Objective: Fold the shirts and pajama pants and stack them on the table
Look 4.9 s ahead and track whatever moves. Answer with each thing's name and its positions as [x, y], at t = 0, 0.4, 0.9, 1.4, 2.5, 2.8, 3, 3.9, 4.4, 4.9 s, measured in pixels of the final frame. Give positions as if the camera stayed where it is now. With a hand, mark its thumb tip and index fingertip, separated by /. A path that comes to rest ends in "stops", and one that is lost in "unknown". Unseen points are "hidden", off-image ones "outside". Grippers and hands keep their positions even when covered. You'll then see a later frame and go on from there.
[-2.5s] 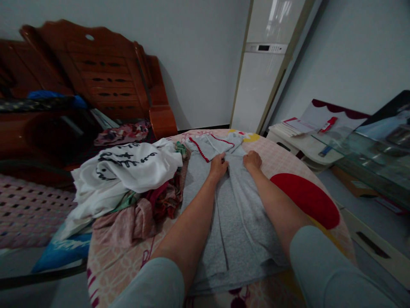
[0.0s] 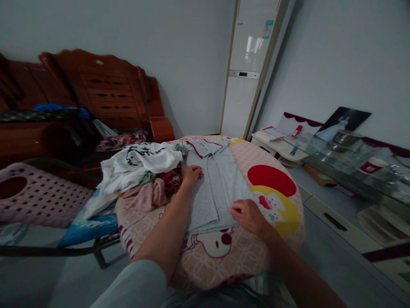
gray shirt with red trim: [216, 181] [218, 184] [222, 185] [221, 187] [222, 188] [222, 187] [222, 187] [220, 184] [217, 182] [216, 183]
left hand: [201, 170]/[202, 168] [212, 163]/[213, 161] [215, 160]/[217, 156] [214, 160]/[217, 157] [218, 162]/[218, 157] [218, 163]/[218, 157] [218, 163]/[218, 157] [218, 161]/[218, 158] [204, 156]/[205, 156] [209, 157]/[210, 155]
right hand: [231, 208]/[238, 217] [241, 174]/[241, 181] [235, 157]/[234, 161] [230, 159]/[230, 157] [229, 155]/[228, 154] [229, 155]/[228, 154] [229, 154]/[228, 154] [225, 171]/[225, 165] [225, 183]/[224, 176] [224, 184]/[223, 176]

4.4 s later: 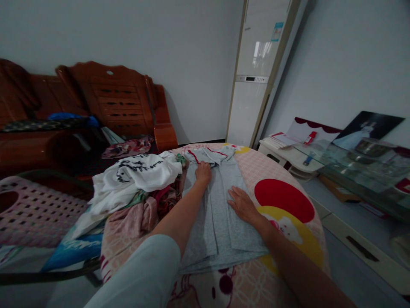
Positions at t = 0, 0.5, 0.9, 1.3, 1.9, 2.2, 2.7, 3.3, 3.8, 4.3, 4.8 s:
gray shirt with red trim: [219, 201] [219, 202] [217, 202] [217, 202] [219, 201] [219, 198] [219, 198] [217, 199] [221, 198] [218, 203] [219, 186]
left hand: [206, 168]/[208, 168] [212, 169]/[213, 167] [212, 185]/[210, 175] [220, 206]/[220, 193] [208, 207]/[210, 195] [223, 222]/[231, 220] [233, 236]/[240, 239] [240, 244]/[239, 244] [222, 217]/[223, 217] [211, 262]/[215, 251] [190, 195]/[200, 195]
right hand: [228, 201]/[228, 192] [227, 203]/[226, 192] [225, 214]/[223, 199] [227, 236]/[222, 220] [260, 215]/[256, 214] [259, 216]/[261, 219] [259, 218]/[261, 220] [259, 217]/[259, 218] [241, 249]/[237, 238] [252, 245]/[237, 238] [257, 194]/[248, 189]

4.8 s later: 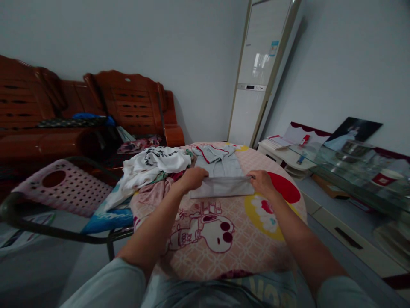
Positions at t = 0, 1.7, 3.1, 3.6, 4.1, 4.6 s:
gray shirt with red trim: [222, 173] hidden [236, 198] [229, 203] [227, 196] [228, 196]
left hand: [199, 177]/[206, 179] [237, 197]/[241, 189] [234, 192]/[238, 193] [233, 185]/[228, 192] [202, 164]/[204, 165] [210, 174]/[217, 168]

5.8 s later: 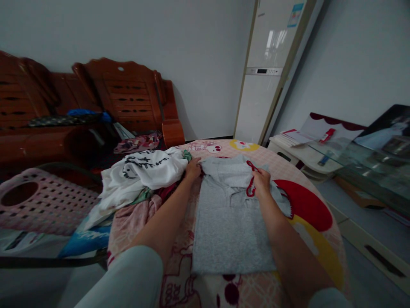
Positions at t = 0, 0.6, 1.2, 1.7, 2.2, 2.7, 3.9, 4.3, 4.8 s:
left hand: [198, 166]/[203, 160] [199, 151]/[202, 152] [198, 159]/[199, 160] [202, 154]/[204, 154] [206, 159]/[209, 158] [206, 158]/[213, 154] [206, 157]/[204, 153] [227, 182]/[230, 177] [232, 189]/[234, 181]
right hand: [253, 172]/[250, 173] [256, 167]/[252, 166] [255, 170]/[252, 172] [255, 171]/[252, 171] [255, 172]/[252, 172] [255, 170]/[252, 171] [255, 173]/[254, 175] [257, 177]/[258, 178] [256, 179]/[257, 178]

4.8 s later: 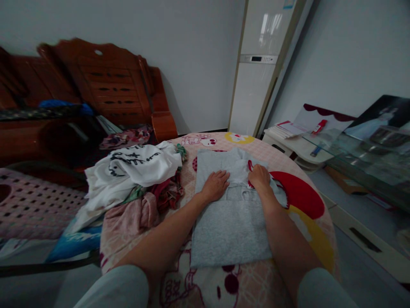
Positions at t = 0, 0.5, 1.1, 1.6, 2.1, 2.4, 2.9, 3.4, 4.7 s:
left hand: [228, 183]/[230, 175] [227, 179]/[230, 173] [203, 156]/[213, 164] [206, 168]/[206, 161] [222, 176]/[225, 170] [223, 177]/[225, 170] [223, 177]/[223, 169] [231, 193]/[228, 186] [213, 171]/[217, 166]

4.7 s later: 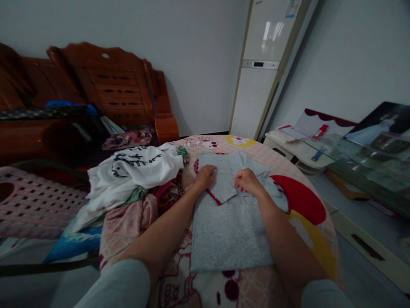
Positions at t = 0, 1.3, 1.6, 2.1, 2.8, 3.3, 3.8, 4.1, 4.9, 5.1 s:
left hand: [214, 174]/[218, 169] [231, 173]/[232, 167] [236, 177]/[233, 170] unknown
right hand: [234, 183]/[234, 184] [229, 194]/[231, 192] [255, 165]/[254, 170] [275, 178]/[274, 177] [275, 166]/[276, 167] [223, 182]/[218, 180] [250, 173]/[246, 172] [255, 167]/[251, 165] [253, 171]/[249, 170] [253, 166]/[249, 167]

